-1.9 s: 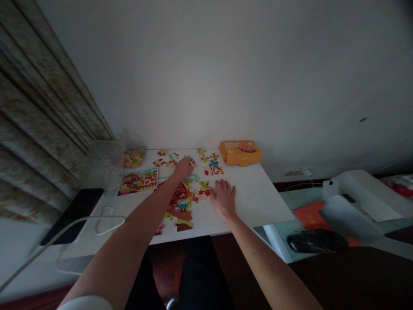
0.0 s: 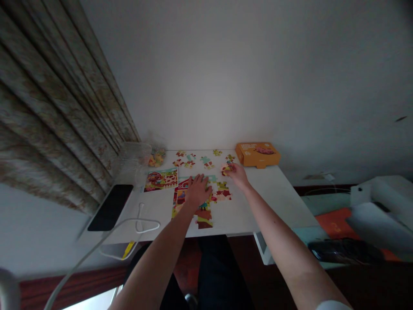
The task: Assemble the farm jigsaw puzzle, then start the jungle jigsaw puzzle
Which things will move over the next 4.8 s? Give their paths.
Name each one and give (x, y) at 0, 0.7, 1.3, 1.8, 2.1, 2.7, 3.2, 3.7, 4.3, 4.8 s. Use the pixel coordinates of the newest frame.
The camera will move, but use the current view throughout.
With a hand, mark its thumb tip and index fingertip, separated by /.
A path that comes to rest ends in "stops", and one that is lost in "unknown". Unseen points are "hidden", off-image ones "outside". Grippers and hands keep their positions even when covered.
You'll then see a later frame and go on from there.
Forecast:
yellow-green and cream puzzle piece: (226, 171) (233, 196) (237, 202) (217, 204) (213, 203) (212, 206) (215, 205) hidden hidden hidden
left hand: (210, 187)/(209, 179) (211, 190)/(212, 188) (208, 212)/(213, 206) (211, 218)/(211, 212) (208, 215)/(209, 212) (209, 216)/(212, 210) (212, 217)/(217, 208) (222, 222)/(222, 207) stops
right hand: (223, 169)/(225, 167) (231, 198)/(234, 192) (233, 204)/(239, 192) (219, 205)/(223, 201) (218, 205)/(216, 203) (217, 212)/(214, 208) (230, 201)/(227, 198) (231, 196)/(228, 191) (226, 178)/(225, 171) (224, 176)/(222, 164)

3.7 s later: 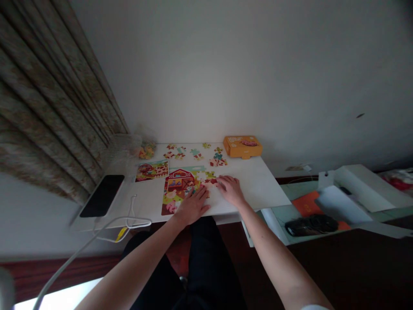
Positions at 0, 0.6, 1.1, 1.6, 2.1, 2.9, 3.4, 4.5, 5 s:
brown-spotted cow puzzle piece: (213, 163) (213, 163) (212, 163) (211, 165) (213, 162) (214, 191) (210, 195) (217, 192) (217, 192)
left hand: (209, 205)/(210, 193) (208, 206)/(210, 193) (209, 207)/(209, 193) (209, 207)/(209, 194) (208, 206)/(209, 193) (206, 200)/(209, 193) (207, 203)/(210, 196) (212, 191)/(213, 181) (212, 191)/(213, 182)
right hand: (218, 184)/(215, 180) (214, 169)/(213, 162) (212, 167)/(210, 157) (209, 169)/(214, 167) (213, 160)/(214, 158) (218, 191)/(218, 187) (214, 197)/(209, 194) (223, 181)/(224, 178) (221, 163)/(226, 157)

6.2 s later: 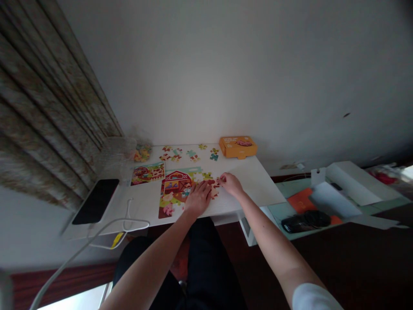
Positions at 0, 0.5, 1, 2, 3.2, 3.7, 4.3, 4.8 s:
brown-spotted cow puzzle piece: (219, 182) (215, 183) (213, 184) (210, 183) stops
cow rump puzzle piece: (164, 158) (164, 158) (164, 158) (163, 157) (223, 183) (227, 179) (223, 181) (220, 186)
left hand: (210, 193)/(213, 187) (210, 193)/(212, 187) (209, 192)/(211, 189) (167, 159)/(164, 152) (220, 188)/(216, 178) (204, 197)/(204, 189) stops
right hand: (217, 180)/(220, 180) (217, 187)/(214, 186) (215, 188)/(214, 187) (217, 183)/(217, 181) (225, 182)/(226, 188) (228, 179)/(230, 182) (226, 180)/(228, 176) (221, 188)/(219, 186)

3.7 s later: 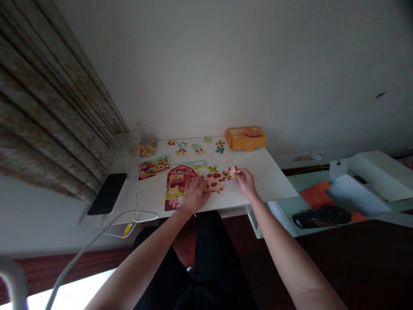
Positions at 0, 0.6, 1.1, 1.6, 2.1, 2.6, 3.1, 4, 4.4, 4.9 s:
cow rump puzzle piece: (233, 172) (228, 175) (225, 180) stops
cow legs puzzle piece: (200, 152) (200, 152) (200, 152) (200, 152) (200, 152) (200, 152) (200, 151) (225, 169) (226, 172) (229, 168)
left hand: (209, 190)/(209, 183) (210, 194)/(209, 184) (209, 193)/(209, 184) (209, 193)/(210, 184) (209, 193)/(209, 185) (204, 179)/(205, 173) (200, 154)/(198, 152) (224, 171)/(225, 169) (221, 172)/(224, 166) (203, 187)/(201, 176)
right hand: (234, 172)/(236, 175) (232, 173)/(234, 169) (227, 181)/(225, 179) (223, 193)/(219, 185) (227, 178)/(224, 173) (228, 168)/(229, 166) (228, 168)/(229, 165) (235, 167)/(231, 162) (229, 170)/(227, 170) (234, 167)/(232, 168)

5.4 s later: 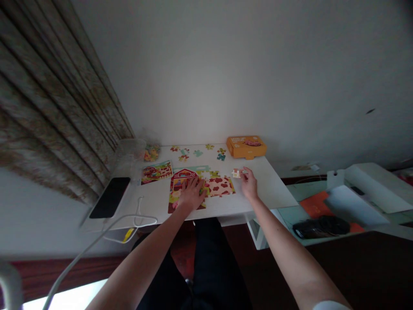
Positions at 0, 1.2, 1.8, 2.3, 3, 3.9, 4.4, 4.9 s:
cow legs puzzle piece: (237, 173) (219, 199) stops
left hand: (204, 190)/(204, 181) (204, 189)/(204, 181) (204, 189)/(204, 182) (203, 188)/(203, 180) (200, 189)/(204, 181) (223, 207)/(231, 201) (213, 182)/(212, 173) (213, 181)/(212, 173)
right hand: (242, 172)/(242, 169) (216, 210)/(213, 201) (216, 210)/(213, 200) (231, 176)/(231, 173) (228, 177)/(230, 172) (228, 178)/(230, 172) (227, 175)/(229, 171) (218, 152)/(219, 148)

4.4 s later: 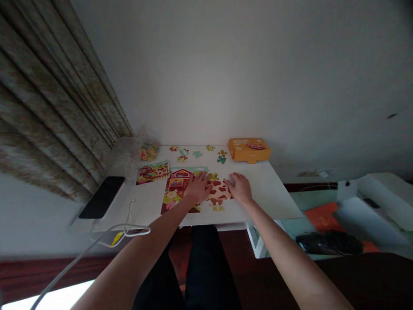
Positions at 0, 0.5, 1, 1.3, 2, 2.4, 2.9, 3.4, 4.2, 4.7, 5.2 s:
green and brown puzzle piece: (222, 153) (220, 152) (219, 151) (224, 154) (223, 173) (220, 174) (224, 175) stops
teal puzzle piece: (221, 159) (221, 159) (221, 159) (221, 159) (221, 159) (221, 159) (221, 159) (221, 159) (220, 159) (225, 164) (226, 169)
left hand: (210, 186)/(210, 176) (211, 185)/(210, 176) (211, 185)/(210, 176) (211, 185)/(210, 175) (210, 185)/(211, 178) (211, 185)/(212, 181) (228, 188)/(228, 179) (230, 189)/(228, 179) (218, 163)/(217, 157) (219, 165)/(224, 165) (219, 177)/(226, 177)
right hand: (226, 179)/(229, 175) (218, 154)/(220, 150) (215, 153)/(219, 146) (220, 152)/(226, 149) (223, 173)/(224, 170) (223, 175)/(221, 172) (235, 167)/(232, 166) (235, 167)/(232, 168) (234, 167)/(231, 168) (234, 164)/(231, 164) (225, 175)/(223, 170)

